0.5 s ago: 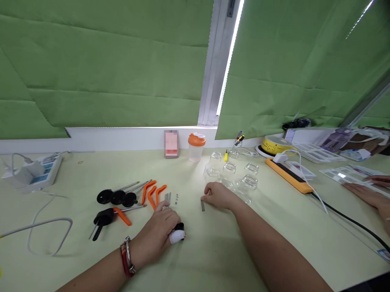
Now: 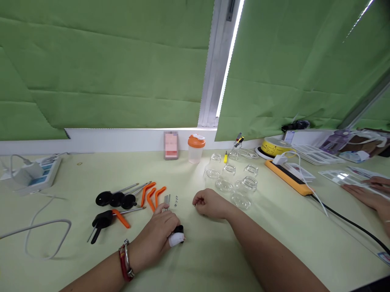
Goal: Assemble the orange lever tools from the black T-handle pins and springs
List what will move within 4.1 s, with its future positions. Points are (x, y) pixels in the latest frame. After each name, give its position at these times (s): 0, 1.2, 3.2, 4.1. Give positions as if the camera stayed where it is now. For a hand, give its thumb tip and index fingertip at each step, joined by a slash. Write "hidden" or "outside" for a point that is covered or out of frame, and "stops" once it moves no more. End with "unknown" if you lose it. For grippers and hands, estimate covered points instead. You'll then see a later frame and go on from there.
bunch of black T-handle pins: (179, 230) (179, 229) (170, 232) (179, 237)
left hand: (184, 234)/(177, 235) (184, 234)/(179, 233) (161, 249)/(171, 224) (176, 264)/(177, 228)
right hand: (199, 210)/(194, 208) (186, 223)/(181, 224) (181, 255)/(179, 222) (187, 233)/(180, 228)

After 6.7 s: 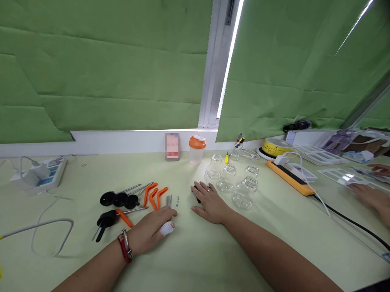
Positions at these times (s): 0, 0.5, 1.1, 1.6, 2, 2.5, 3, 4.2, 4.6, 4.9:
black round cap assembly with orange lever and metal rod: (109, 218) (109, 218) (109, 222) (123, 236) (143, 233) (174, 228) (172, 220) (176, 219) (181, 217) (184, 219)
single black T-handle pin: (199, 200) (198, 199) (196, 203) (195, 226) (194, 226) (194, 217) (198, 225) (198, 225) (201, 219) (201, 221)
left hand: (174, 222)/(179, 221) (151, 206)/(145, 212) (108, 225)/(114, 213) (124, 246)/(125, 237) (152, 237)/(149, 233) (181, 210)/(175, 217) (181, 211)/(179, 211) (187, 224)/(183, 213) (176, 216)/(182, 202) (177, 218)/(183, 207)
right hand: (193, 209)/(191, 188) (197, 204)/(194, 191) (199, 206)/(193, 204) (195, 230)/(190, 225) (194, 229)/(189, 225) (193, 223)/(191, 219) (195, 231)/(194, 224) (195, 230)/(198, 224) (198, 224)/(199, 219) (198, 226)/(199, 221)

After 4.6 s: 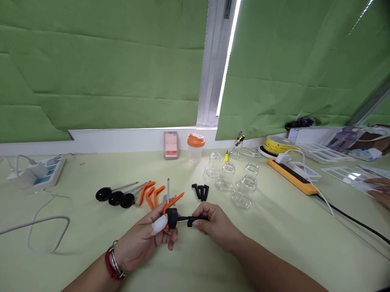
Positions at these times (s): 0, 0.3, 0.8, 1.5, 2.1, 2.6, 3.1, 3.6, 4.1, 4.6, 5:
black round cap assembly with orange lever and metal rod: (172, 217) (173, 221) (166, 223) (164, 224) (164, 225) (165, 227) (165, 226) (167, 222) (173, 217) (168, 215) (169, 214)
single black T-handle pin: (197, 219) (196, 221) (194, 226) (191, 227) (191, 228) (188, 230) (185, 237) (183, 244) (187, 253) stops
left hand: (170, 216)/(177, 201) (170, 218)/(178, 206) (181, 229)/(176, 212) (178, 228)/(173, 212) (180, 228)/(173, 211) (181, 230)/(175, 212) (171, 242)/(162, 200) (190, 252)/(170, 212) (186, 258)/(171, 201) (191, 256)/(175, 204) (191, 260)/(179, 205)
right hand: (194, 224)/(195, 219) (194, 226)/(195, 221) (190, 231)/(191, 226) (187, 234)/(191, 229) (186, 232)/(190, 229) (188, 235)/(177, 226) (186, 239)/(173, 227) (185, 243)/(169, 243) (184, 240)/(167, 244) (182, 236)/(169, 244) (182, 235)/(170, 242)

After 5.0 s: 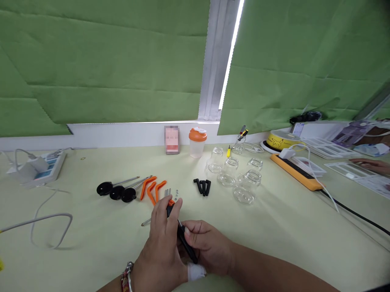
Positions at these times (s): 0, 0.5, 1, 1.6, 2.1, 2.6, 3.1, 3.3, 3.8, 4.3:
black round cap assembly with orange lever and metal rod: (171, 209) (172, 207) (176, 211) (164, 223) (167, 243) (166, 244) (165, 247) (166, 248) stops
tiny metal nut: hidden hidden hidden (176, 199) (175, 199) (179, 206) (174, 230) (173, 233) hidden hidden
left hand: (194, 254)/(181, 201) (195, 250)/(183, 203) (188, 258)/(183, 206) (173, 243)/(175, 204) (168, 224)/(181, 223) (168, 230)/(179, 223) (168, 236)/(181, 227) (168, 236)/(179, 226) (169, 242)/(183, 226) (169, 243)/(182, 228)
right hand: (184, 230)/(172, 238) (183, 228)/(171, 238) (186, 230)/(174, 245) (187, 212)/(183, 207) (177, 201)/(173, 203) (182, 207)/(180, 208) (175, 235)/(173, 230) (173, 238)/(172, 231) (167, 249)/(166, 238) (168, 249)/(170, 237)

